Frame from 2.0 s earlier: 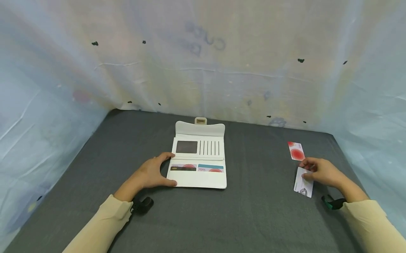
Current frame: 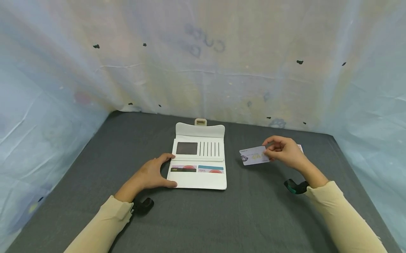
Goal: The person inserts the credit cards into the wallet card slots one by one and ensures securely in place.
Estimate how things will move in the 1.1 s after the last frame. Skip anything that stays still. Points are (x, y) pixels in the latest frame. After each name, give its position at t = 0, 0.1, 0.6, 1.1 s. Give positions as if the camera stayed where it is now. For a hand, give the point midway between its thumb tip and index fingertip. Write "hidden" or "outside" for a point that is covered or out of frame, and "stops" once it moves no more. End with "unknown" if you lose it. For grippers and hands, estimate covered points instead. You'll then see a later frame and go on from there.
pale lavender credit card: (255, 155) (252, 155) (246, 152) (242, 150)
right hand: (262, 150) (259, 149) (252, 146) (249, 145)

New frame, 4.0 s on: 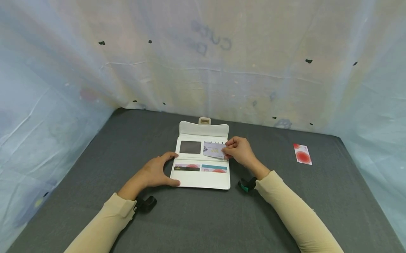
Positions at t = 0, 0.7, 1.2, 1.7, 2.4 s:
pale lavender credit card: (214, 150) (213, 149) (211, 148) (208, 149) (200, 148)
right hand: (221, 148) (218, 146) (218, 150) (215, 151) (207, 150)

